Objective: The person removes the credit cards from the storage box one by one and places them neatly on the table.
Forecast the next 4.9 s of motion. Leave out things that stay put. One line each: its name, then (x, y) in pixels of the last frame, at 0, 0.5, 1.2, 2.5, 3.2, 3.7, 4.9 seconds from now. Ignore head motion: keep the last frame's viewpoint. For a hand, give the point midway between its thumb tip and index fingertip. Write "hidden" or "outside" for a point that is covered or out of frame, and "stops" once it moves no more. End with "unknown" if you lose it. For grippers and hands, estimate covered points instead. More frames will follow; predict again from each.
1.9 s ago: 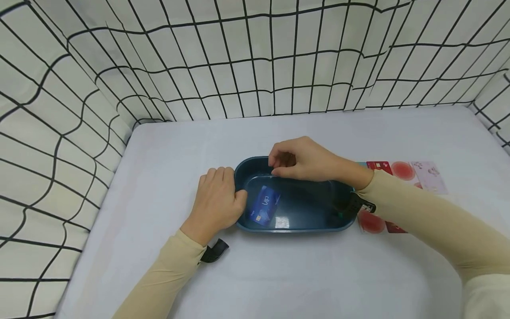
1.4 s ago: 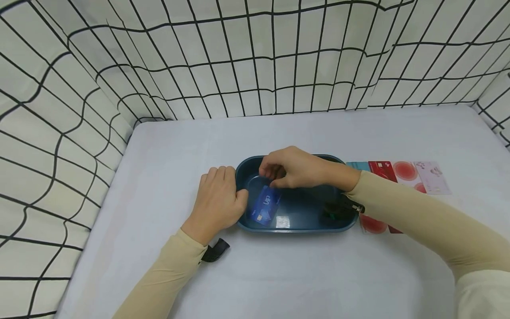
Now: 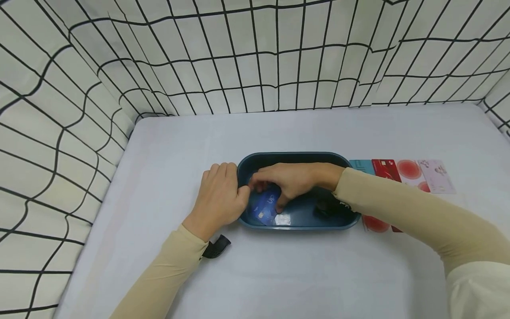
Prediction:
blue VIP card: (267, 204) (268, 202) (269, 200) (283, 207) (285, 211) (287, 209) (294, 202)
right hand: (253, 201) (255, 202) (256, 201) (263, 197) (266, 200) (268, 196) (277, 187)

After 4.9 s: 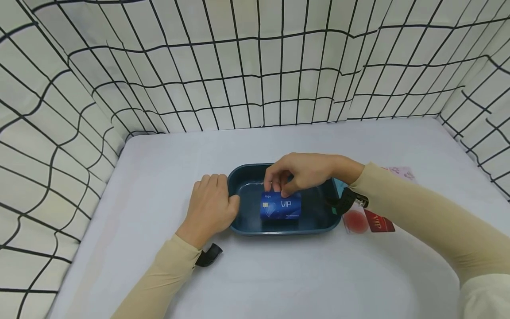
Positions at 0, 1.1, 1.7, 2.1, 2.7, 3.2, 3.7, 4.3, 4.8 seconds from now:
blue VIP card: (280, 206) (291, 212) (301, 208) (316, 203) (336, 194) (349, 189) (363, 192) (377, 198) (387, 205)
right hand: (265, 193) (277, 198) (290, 194) (307, 188) (330, 181) (344, 177) (359, 181) (373, 188) (381, 195)

